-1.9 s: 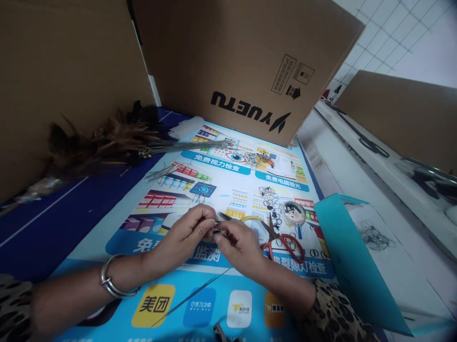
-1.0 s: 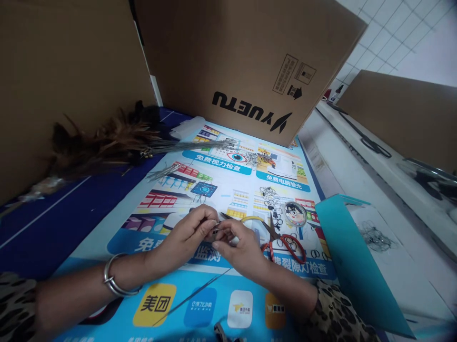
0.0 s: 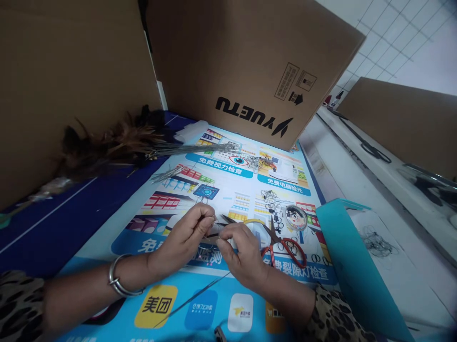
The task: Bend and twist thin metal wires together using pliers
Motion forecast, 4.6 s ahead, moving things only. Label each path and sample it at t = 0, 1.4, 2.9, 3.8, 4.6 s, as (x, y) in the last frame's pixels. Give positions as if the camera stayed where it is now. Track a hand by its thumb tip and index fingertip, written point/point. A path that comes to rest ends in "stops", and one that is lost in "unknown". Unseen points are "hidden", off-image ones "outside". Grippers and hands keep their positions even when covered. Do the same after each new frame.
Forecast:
left hand: (211, 217)/(211, 226) (213, 215)/(213, 222) (216, 227)/(212, 234) (216, 223)/(211, 231) (212, 228)/(210, 235)
right hand: (221, 241)/(221, 240) (226, 236)/(221, 235) (233, 229)/(227, 225) (237, 226)/(231, 222) (228, 238)/(227, 229)

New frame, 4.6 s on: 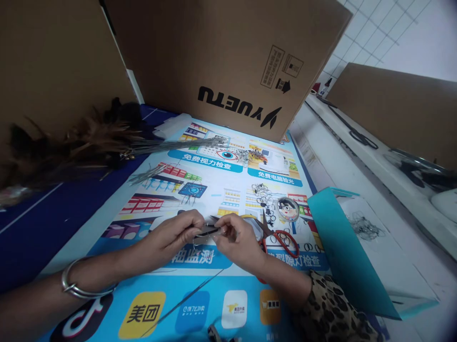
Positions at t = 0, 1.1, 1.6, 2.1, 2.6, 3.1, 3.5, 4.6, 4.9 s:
left hand: (199, 227)/(197, 235) (195, 219)/(193, 227) (199, 229)/(200, 235) (200, 232)/(199, 239) (202, 227)/(199, 238) (200, 223)/(196, 233) (199, 223)/(196, 233) (197, 230)/(201, 235) (196, 230)/(201, 231)
right hand: (217, 237)/(216, 227) (221, 237)/(221, 224) (210, 244)/(210, 228) (212, 242)/(213, 234) (207, 248)/(210, 230) (216, 234)/(215, 227) (213, 240)/(210, 242) stops

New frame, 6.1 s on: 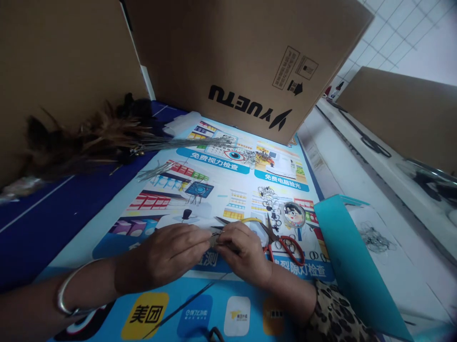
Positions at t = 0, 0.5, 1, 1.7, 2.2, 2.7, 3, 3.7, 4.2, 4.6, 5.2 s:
thin silver wire: (215, 238) (214, 235) (212, 232) (210, 236) (211, 234) (211, 231) (211, 230) (214, 229) (213, 229) (214, 233) (216, 237)
left hand: (197, 250)/(208, 247) (200, 233)/(206, 236) (201, 229)/(203, 233) (204, 231)/(201, 235) (203, 227)/(202, 231) (202, 227)/(203, 231) (202, 226)/(201, 230) (204, 230)/(204, 236) (205, 230)/(207, 235) (208, 233)/(209, 240) (207, 233)/(210, 239)
right hand: (218, 246)/(218, 245) (220, 248)/(214, 244) (222, 245)/(216, 241) (220, 246)/(213, 245) (219, 250)/(215, 237) (221, 246)/(217, 242) (222, 245)/(215, 240) (217, 245)/(221, 229) (221, 238)/(212, 230) (216, 241)/(213, 240) (217, 246)/(216, 234)

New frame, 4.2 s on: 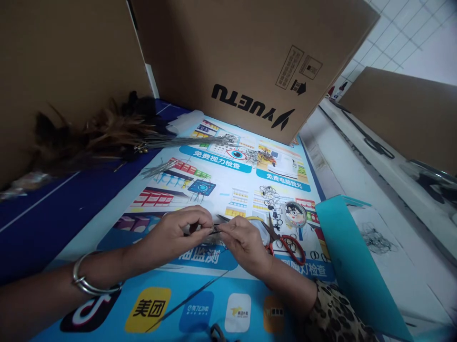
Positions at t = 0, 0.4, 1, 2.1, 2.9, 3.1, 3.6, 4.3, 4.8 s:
thin silver wire: (216, 227) (217, 231) (218, 234) (221, 238) (223, 236) (221, 237) (222, 235) (219, 232) (216, 231)
left hand: (208, 228)/(209, 233) (211, 231)/(212, 237) (210, 231)/(213, 237) (210, 236)/(215, 242) (211, 237)/(214, 245) (209, 234)/(212, 239) (209, 230)/(210, 237) (210, 229)/(209, 236) (207, 222)/(205, 227)
right hand: (223, 235)/(215, 228) (218, 239)/(215, 237) (219, 244)/(218, 232) (222, 233)/(222, 236) (225, 231)/(224, 231) (228, 232)/(224, 233) (227, 244)/(229, 241) (227, 233)/(227, 238) (225, 233)/(226, 236)

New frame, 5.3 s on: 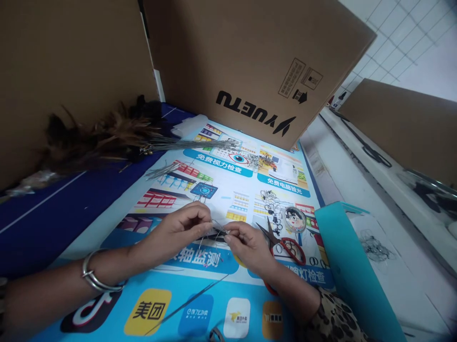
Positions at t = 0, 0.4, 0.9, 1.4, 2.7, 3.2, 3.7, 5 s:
right hand: (226, 238)/(222, 230) (226, 236)/(219, 231) (223, 238)/(219, 234) (222, 238)/(218, 233) (223, 228)/(223, 227) (221, 231)/(221, 226) stops

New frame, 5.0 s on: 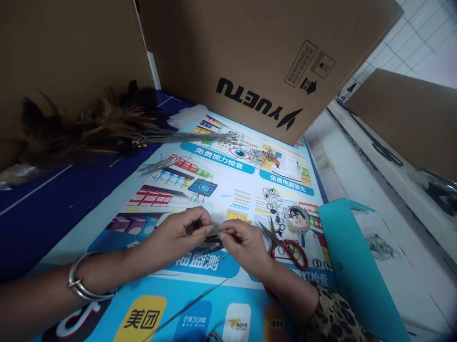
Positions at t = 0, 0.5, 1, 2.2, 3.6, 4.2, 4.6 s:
left hand: (210, 226)/(207, 232) (211, 229)/(209, 234) (210, 229)/(205, 235) (212, 233)/(209, 237) (211, 229)/(206, 234) (208, 229)/(207, 234) (204, 236)/(207, 241)
right hand: (222, 235)/(217, 231) (226, 236)/(221, 235) (229, 237)/(224, 238) (225, 235)/(219, 232) (220, 246)/(221, 244) (220, 240)/(220, 243) (223, 237)/(222, 241)

